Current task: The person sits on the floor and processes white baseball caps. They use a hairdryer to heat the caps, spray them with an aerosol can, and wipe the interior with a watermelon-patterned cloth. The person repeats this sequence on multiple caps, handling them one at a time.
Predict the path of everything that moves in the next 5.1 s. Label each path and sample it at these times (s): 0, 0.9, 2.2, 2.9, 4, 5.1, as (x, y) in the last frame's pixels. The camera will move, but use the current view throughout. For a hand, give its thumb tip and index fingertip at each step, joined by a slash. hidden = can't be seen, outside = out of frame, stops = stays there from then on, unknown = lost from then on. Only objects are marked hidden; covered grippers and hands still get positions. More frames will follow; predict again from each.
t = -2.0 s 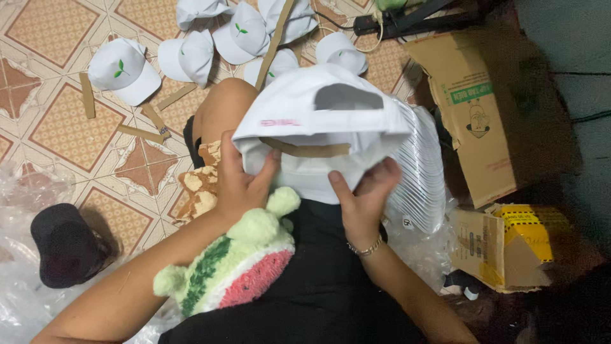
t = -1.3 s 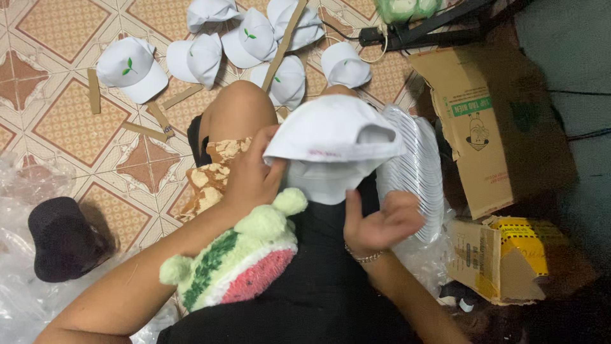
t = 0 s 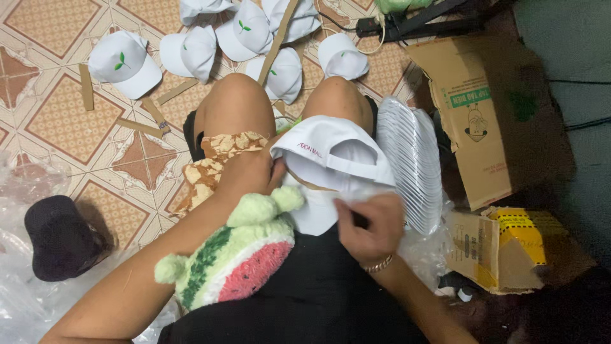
white baseball cap with green sprout logo: (329, 172) (298, 150) (271, 108) (124, 36) (154, 34) (220, 59)
silver aerosol spray can: hidden hidden hidden (246, 139) (261, 150) (407, 120)
watermelon-patterned plush: (234, 256) (234, 256) (234, 256) (173, 238) (204, 217) (204, 217)
left hand: (282, 165)/(285, 130) (280, 161)/(273, 157) (307, 183)/(291, 148) (86, 85)/(107, 45) (100, 46)/(126, 25) (180, 57)/(196, 34)
right hand: (334, 201)/(353, 202) (328, 175)/(353, 162) (304, 171)/(306, 141) (228, 228)/(211, 220) (295, 151)/(304, 129) (399, 128)/(430, 70)

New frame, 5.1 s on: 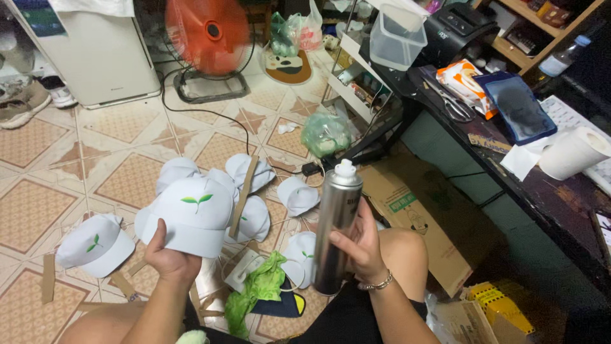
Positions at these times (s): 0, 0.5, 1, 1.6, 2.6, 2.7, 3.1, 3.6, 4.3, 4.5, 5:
white baseball cap with green sprout logo: (191, 214) (197, 213) (201, 210) (201, 206) (205, 207) (204, 208) (205, 207) (212, 211) (216, 200) (216, 199) (210, 197)
silver aerosol spray can: (336, 229) (326, 241) (312, 229) (293, 274) (276, 239) (278, 236) (257, 244) (254, 240) (257, 224) (272, 222) (293, 221)
left hand: (159, 220)/(171, 200) (162, 220)/(180, 199) (155, 218)/(187, 194) (158, 220)/(184, 197) (153, 222)/(183, 196) (151, 221)/(183, 194) (152, 220)/(186, 194) (172, 225)/(198, 200) (223, 245)/(229, 214) (223, 254)/(227, 217) (214, 254)/(220, 221)
right hand: (332, 236)/(341, 193) (327, 227)/(346, 200) (317, 217)/(354, 192) (308, 221)/(314, 208) (260, 235)/(265, 201) (263, 231)/(268, 198) (257, 246)/(251, 214) (249, 240)/(243, 210) (244, 227)/(243, 192) (254, 210)/(259, 173) (273, 205)/(280, 165)

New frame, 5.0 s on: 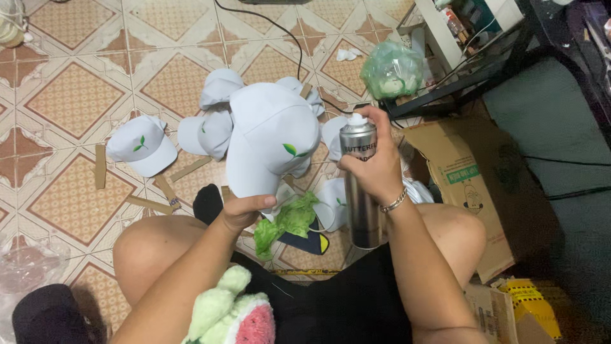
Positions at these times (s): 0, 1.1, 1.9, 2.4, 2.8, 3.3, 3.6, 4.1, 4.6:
white baseball cap with green sprout logo: (270, 137) (237, 146) (301, 157) (349, 258) (353, 263) (333, 267) (344, 270) stops
silver aerosol spray can: (362, 183) (300, 240) hidden hidden hidden hidden hidden hidden hidden
left hand: (269, 200)/(276, 165) (240, 171)/(246, 150) (323, 236)/(334, 163) (331, 257)/(284, 225) (321, 258)/(304, 236) (286, 268)/(305, 250) (306, 291)/(325, 260) (339, 265)/(335, 243) (328, 253)/(316, 246)
right hand: (341, 161)/(359, 115) (291, 246)/(294, 219) (320, 207)/(312, 211) (380, 286)/(366, 290) (381, 246)/(410, 216) (385, 254)/(371, 258) (388, 278)/(370, 266) (358, 279)/(354, 257) (369, 258)/(376, 245)

